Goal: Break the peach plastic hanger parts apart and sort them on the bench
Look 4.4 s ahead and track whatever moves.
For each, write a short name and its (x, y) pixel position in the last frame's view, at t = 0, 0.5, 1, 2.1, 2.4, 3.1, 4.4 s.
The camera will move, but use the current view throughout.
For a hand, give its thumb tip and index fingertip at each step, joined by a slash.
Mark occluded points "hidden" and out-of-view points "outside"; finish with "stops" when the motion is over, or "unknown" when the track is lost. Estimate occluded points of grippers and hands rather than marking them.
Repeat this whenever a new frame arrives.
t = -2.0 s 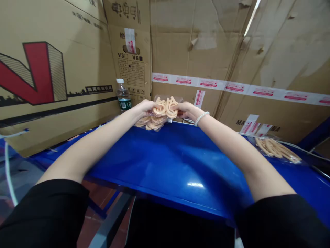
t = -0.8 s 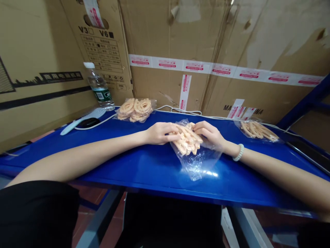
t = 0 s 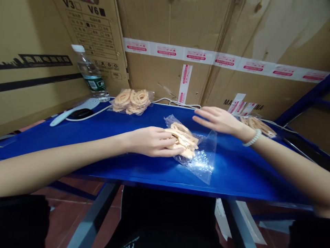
clear plastic bag: (195, 149) (194, 150) (188, 151) (188, 151) (188, 151) (179, 146) (187, 152)
bunch of folded peach hangers: (183, 141) (178, 146) (176, 148) (183, 149) (185, 147) (224, 117) (210, 125)
left hand: (171, 147)/(183, 152) (168, 151)/(170, 143) (165, 131)/(164, 114) (167, 130)/(168, 120) (166, 131)/(169, 120) (164, 124)/(163, 126) (176, 168)/(192, 161)
right hand: (203, 121)/(193, 119) (211, 143)/(197, 144) (183, 147)/(174, 139) (179, 143)/(180, 137) (181, 137)/(183, 133) (222, 114)/(221, 111) (213, 127)/(211, 127)

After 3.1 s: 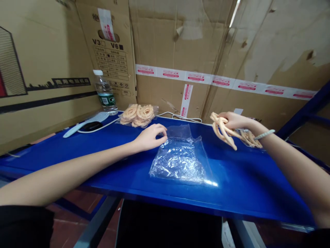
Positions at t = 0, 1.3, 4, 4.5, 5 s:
clear plastic bag: (180, 158) (189, 165) (142, 105) stops
bunch of folded peach hangers: (223, 130) (212, 137) (195, 129) stops
left hand: (167, 137)/(165, 139) (178, 181)/(193, 174) unknown
right hand: (220, 128)/(219, 125) (213, 140)/(210, 140) unknown

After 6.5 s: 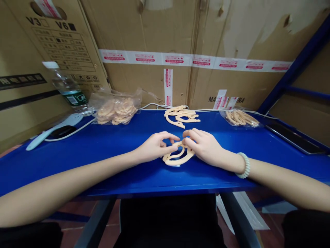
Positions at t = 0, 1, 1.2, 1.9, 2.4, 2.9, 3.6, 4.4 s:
peach folding hanger body: (178, 154) (162, 133) (164, 136) (160, 165) (161, 165) (159, 160) (163, 147) (168, 149)
small peach hanger end piece: hidden (179, 134) (202, 118) (199, 148) (201, 160) (213, 156) (204, 131) (201, 134)
curved peach hanger arm: hidden hidden hidden hidden hidden hidden (169, 145) (177, 141)
left hand: (179, 148)/(179, 142) (166, 130)/(160, 134) (169, 135)/(163, 142) (179, 152)/(180, 152) (177, 150)/(176, 158) (177, 142)/(176, 153) (166, 136)/(171, 131) (173, 133)/(178, 135)
right hand: (185, 143)/(185, 144) (189, 132)/(189, 136) (191, 130)/(194, 132) (185, 147)/(179, 150) (187, 153)/(182, 155) (194, 142)/(185, 144) (205, 135)/(206, 119) (180, 158)/(179, 159)

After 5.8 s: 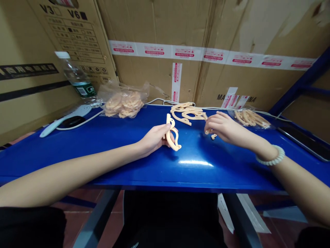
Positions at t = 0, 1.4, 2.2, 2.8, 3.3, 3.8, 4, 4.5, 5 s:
peach folding hanger body: (171, 136) (172, 134) (178, 139) (178, 137) (174, 134) (172, 139) (173, 144) (175, 147) (167, 144)
small peach hanger end piece: (213, 135) (215, 131) (216, 128) stops
small peach hanger end piece: hidden hidden hidden hidden (198, 144) (204, 145) (206, 154) (205, 159) (208, 129)
peach hanger hook: hidden hidden (185, 140) (186, 143) (181, 154) (173, 155) (170, 155) (168, 154) (166, 153)
left hand: (172, 123)/(176, 131) (178, 136)/(179, 127) (181, 140)/(179, 132) (180, 139)/(180, 132) (177, 135)/(178, 132) (178, 137)/(181, 134) (181, 142)/(180, 140) (183, 147)/(175, 150) (179, 133)/(176, 142)
right hand: (209, 129)/(207, 133) (213, 130)/(207, 127) (192, 157)/(181, 152) (196, 150)/(185, 135) (199, 141)/(191, 125) (194, 137)/(189, 133) (190, 143)/(186, 146) (187, 149)/(191, 157) (205, 130)/(202, 134)

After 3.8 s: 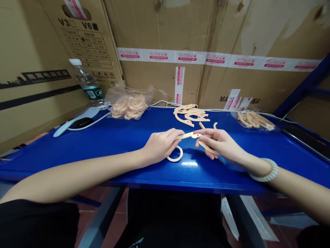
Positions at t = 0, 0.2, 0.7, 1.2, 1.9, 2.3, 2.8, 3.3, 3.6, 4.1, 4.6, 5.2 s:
peach folding hanger body: (175, 140) (176, 144) (178, 148) (170, 144) (175, 144) (178, 142) (180, 141) (178, 145) (177, 145) (172, 142) (184, 138) (180, 133)
small peach hanger end piece: (206, 145) (207, 154) (206, 158) (209, 130) (216, 129) (215, 129) (213, 129) (213, 129) (213, 129) (213, 129) hidden hidden
peach hanger hook: (176, 155) (173, 156) (171, 155) (169, 153) (184, 142) (187, 140) (201, 141) (201, 144) (199, 146) (199, 154) (196, 132) (196, 133)
left hand: (180, 138)/(183, 136) (184, 143)/(183, 141) (185, 147)/(178, 150) (182, 134)/(179, 143) (177, 129)/(174, 130) (182, 130)/(175, 130) (179, 129)/(171, 120) (189, 158)/(188, 153) (186, 157)/(184, 159) (181, 157)/(182, 164) (181, 148)/(185, 150) (181, 150)/(186, 142)
right hand: (197, 137)/(191, 135) (192, 143)/(189, 147) (190, 149)/(193, 158) (207, 131)/(204, 135) (221, 129)/(217, 133) (200, 145)/(192, 139) (195, 155)/(194, 153) (191, 160)/(191, 158) (190, 164)/(190, 159) (190, 160)/(191, 158) (196, 140)/(194, 139) (207, 132)/(201, 130)

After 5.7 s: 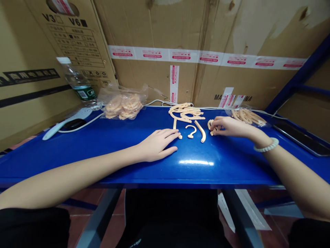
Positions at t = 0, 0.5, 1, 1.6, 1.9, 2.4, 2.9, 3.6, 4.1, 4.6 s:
small peach hanger end piece: (213, 126) hidden hidden hidden hidden hidden (218, 121) stops
small peach hanger end piece: (210, 127) (213, 128) (214, 121) stops
peach folding hanger: hidden hidden (180, 107) (182, 107) (181, 102) (192, 129) (191, 141) (182, 131) (184, 138) (180, 146)
left hand: (177, 148)/(182, 136) (174, 142)/(178, 133) (173, 118)/(176, 114) (176, 112)/(172, 111) (175, 105)/(173, 105) (183, 136)/(179, 136) (185, 142)/(183, 130) (177, 128)/(176, 132) (181, 135)/(181, 141) (187, 145)/(189, 146)
right hand: (211, 133)/(212, 133) (213, 126)/(210, 128) (214, 124)/(212, 126) (207, 139)/(205, 135) (204, 140)/(204, 139) (201, 127)/(200, 130) (196, 137)/(202, 140) (203, 127)/(208, 130) (203, 126)/(206, 124) (197, 135)/(201, 132)

